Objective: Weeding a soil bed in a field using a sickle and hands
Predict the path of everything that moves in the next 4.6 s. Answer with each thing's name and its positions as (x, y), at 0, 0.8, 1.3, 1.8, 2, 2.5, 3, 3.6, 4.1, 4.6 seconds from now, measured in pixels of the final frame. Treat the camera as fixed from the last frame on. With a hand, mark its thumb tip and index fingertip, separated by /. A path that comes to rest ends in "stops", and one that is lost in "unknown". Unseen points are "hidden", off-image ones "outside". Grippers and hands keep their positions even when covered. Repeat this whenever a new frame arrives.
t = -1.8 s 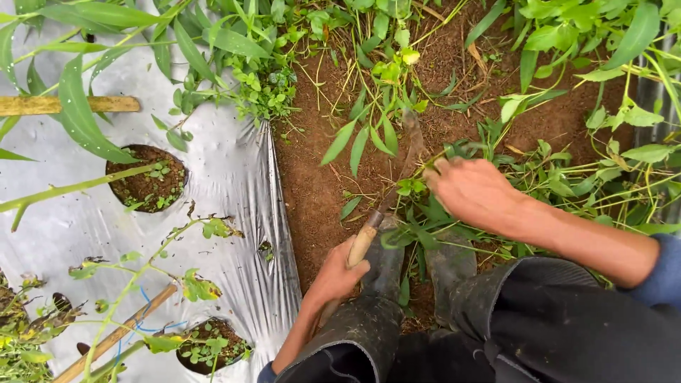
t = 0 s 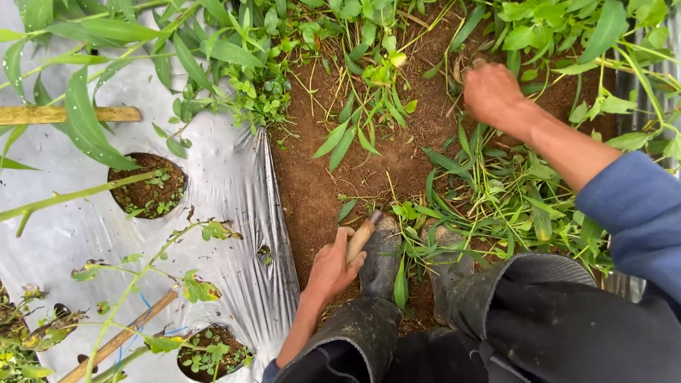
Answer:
sickle with wooden handle: (375, 218) (434, 158) (427, 165) (425, 148) (411, 152) (379, 174) (370, 181) (359, 180) (387, 210) (399, 197)
left hand: (361, 255)/(354, 243) (411, 183)/(416, 158) (407, 186)/(393, 190) (404, 172)/(394, 178) (397, 170)/(386, 186) (365, 196)/(355, 196) (355, 197)/(347, 206) (343, 208)/(331, 212) (356, 230)/(355, 223) (372, 228)/(370, 216)
right hand: (487, 93)/(486, 108) (544, 164)/(552, 171) (555, 140)/(567, 138) (537, 143)/(546, 139) (538, 146)/(548, 128) (538, 149)/(550, 127) (551, 148)/(553, 118) (544, 153)/(544, 123) (547, 135)/(557, 136) (556, 133)/(551, 125)

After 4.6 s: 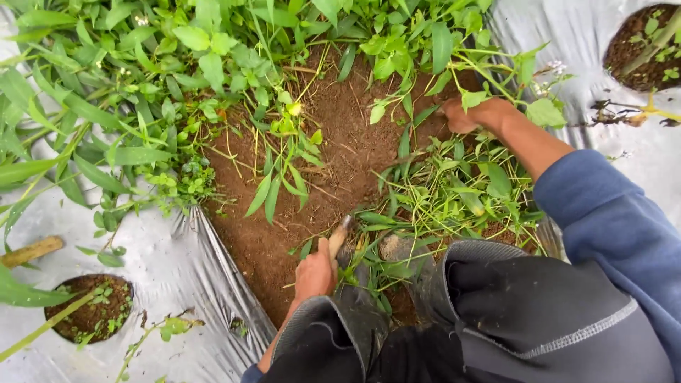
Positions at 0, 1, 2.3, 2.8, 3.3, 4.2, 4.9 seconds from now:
sickle with wooden handle: (347, 222) (301, 166) (300, 206) (301, 204) (332, 188) (331, 170) (315, 179)
weed sprig with yellow leaf: (284, 136) (284, 136) (280, 171) (280, 164) (284, 161) (315, 132) (289, 120)
left hand: (333, 259)/(327, 249) (306, 194)/(310, 204) (301, 235)/(296, 240) (313, 226)/(316, 230) (342, 208)/(352, 221) (342, 190)/(347, 201) (324, 194)/(327, 192)
right hand: (451, 123)/(446, 117) (450, 121)/(448, 113) (452, 141)/(452, 119) (463, 124)/(437, 115) (479, 112)/(436, 109) (485, 112)/(441, 102) (479, 120)/(438, 111)

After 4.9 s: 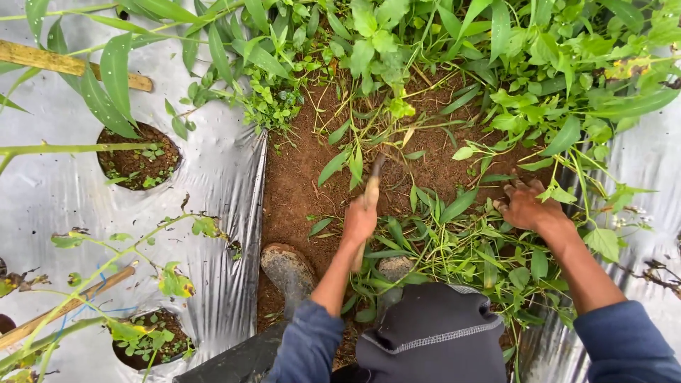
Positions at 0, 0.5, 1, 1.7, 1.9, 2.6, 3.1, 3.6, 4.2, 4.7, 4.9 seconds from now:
sickle with wooden handle: (376, 173) (378, 210) (343, 201) (331, 210) (332, 213) (330, 212) (334, 213) (337, 158) (342, 215) (349, 196) (350, 213)
weed sprig with yellow leaf: (394, 115) (394, 115) (394, 115) (416, 111) (417, 109) (403, 66) hidden hidden hidden hidden hidden
bunch of pale weed stems: hidden hidden hidden hidden hidden (387, 72) (402, 109) (405, 113) (420, 121) (420, 127) (425, 150)
left hand: (377, 191)/(376, 190) (378, 235)/(376, 250) (347, 224)/(355, 240) (339, 230)/(346, 246) (340, 231)/(347, 247) (341, 233)/(344, 236) (342, 232)/(338, 240) (335, 189)/(328, 185) (339, 248)/(333, 245) (343, 229)/(342, 220) (349, 246)/(346, 237)
right hand: (537, 216)/(507, 186) (542, 211)/(540, 181) (449, 197)/(468, 202) (366, 138)/(389, 106) (366, 138)/(386, 103) (423, 67)/(436, 80) (426, 115)/(430, 129) (425, 124)/(418, 112) (438, 119)/(441, 117) (440, 120)/(441, 118) (442, 146)/(443, 140)

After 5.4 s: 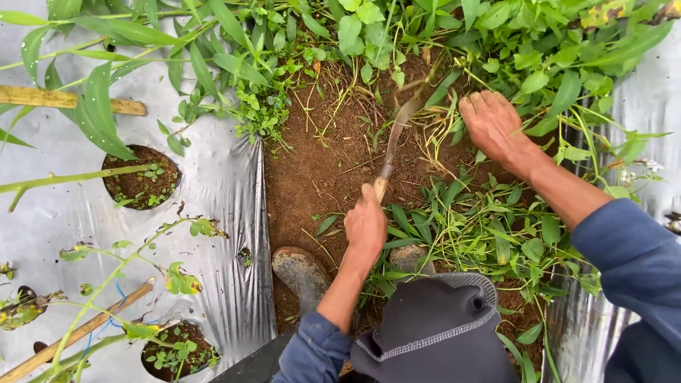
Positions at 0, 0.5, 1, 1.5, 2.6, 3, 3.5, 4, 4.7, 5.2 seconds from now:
sickle with wooden handle: (385, 172) (326, 179) (376, 230) (350, 204) (409, 194) (392, 225) (388, 211) (385, 207) (376, 215) (369, 185)
bunch of pale weed stems: (449, 126) (472, 211) (464, 221) (464, 221) hidden hidden hidden hidden hidden hidden
left hand: (375, 207)/(377, 199) (341, 207)/(337, 204) (379, 261)/(371, 251) (362, 225)/(353, 223) (401, 216)/(400, 220) (390, 235)/(392, 251) (388, 223)/(390, 241) (388, 220)/(389, 240) (380, 227)/(384, 242) (368, 201)/(375, 212)
right hand: (472, 109)/(473, 107) (481, 233)/(469, 225) (464, 226)/(462, 226) (408, 147)/(413, 137) (470, 202)/(463, 192) (478, 211)/(476, 200) (478, 212)/(474, 198) (474, 213)/(473, 199) stops

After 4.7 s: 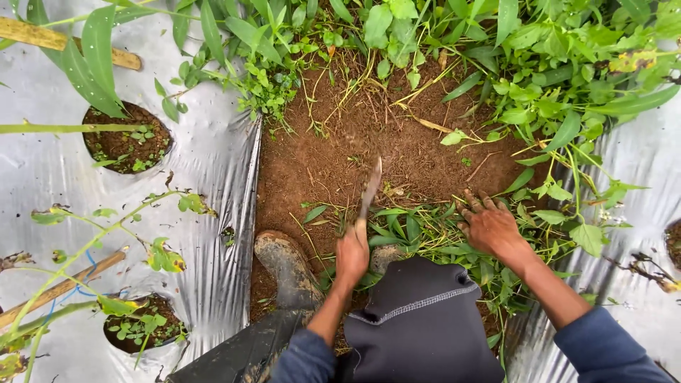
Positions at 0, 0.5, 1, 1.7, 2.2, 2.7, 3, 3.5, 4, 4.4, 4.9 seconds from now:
sickle with wooden handle: (363, 213) (360, 182) (357, 168) (355, 181) (360, 194) (361, 167) (365, 223) (317, 165) (375, 232) (338, 167) (299, 182)
left hand: (366, 226)/(367, 240) (357, 198)/(362, 210) (355, 189)/(358, 198) (350, 193)/(356, 211) (361, 211)/(366, 227) (359, 185)/(365, 202) (361, 238)/(368, 253) (322, 190)/(314, 194) (365, 258)/(356, 244) (337, 201)/(332, 193) (308, 219)/(301, 209)

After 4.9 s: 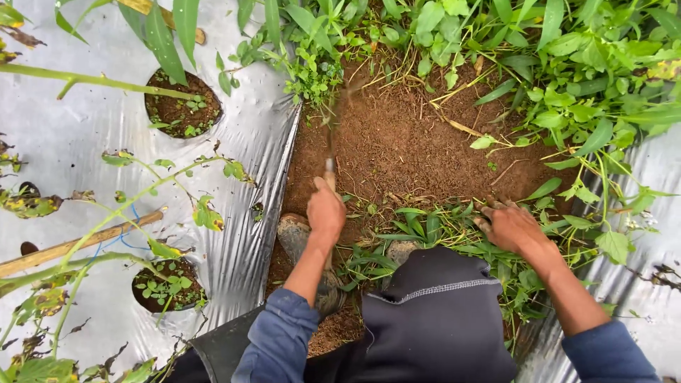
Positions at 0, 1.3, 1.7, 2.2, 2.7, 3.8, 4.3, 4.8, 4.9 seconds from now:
sickle with wooden handle: (330, 166) (318, 184) (317, 182) (313, 190) (310, 208) (308, 200) (299, 162) (314, 145) (304, 122)
clump of small-leaved weeds: (314, 78) (310, 73) (324, 92) (308, 82) (336, 88) (362, 110) (374, 106) (382, 134) (380, 130)
left hand: (336, 202)/(328, 192) (322, 211)/(314, 211) (322, 208)/(314, 208) (318, 215)/(317, 215) (311, 238)/(306, 245) (309, 226)/(309, 239) (309, 192)/(297, 190) (316, 179)/(315, 182) (312, 159)/(307, 162)
right hand: (474, 224)/(480, 217) (320, 93)/(321, 88) (338, 106)/(338, 106) (315, 103)/(306, 85) (356, 87)/(355, 91) (369, 97)/(360, 85) (381, 127)/(390, 133) (390, 153)/(401, 152) (390, 152)/(403, 154)

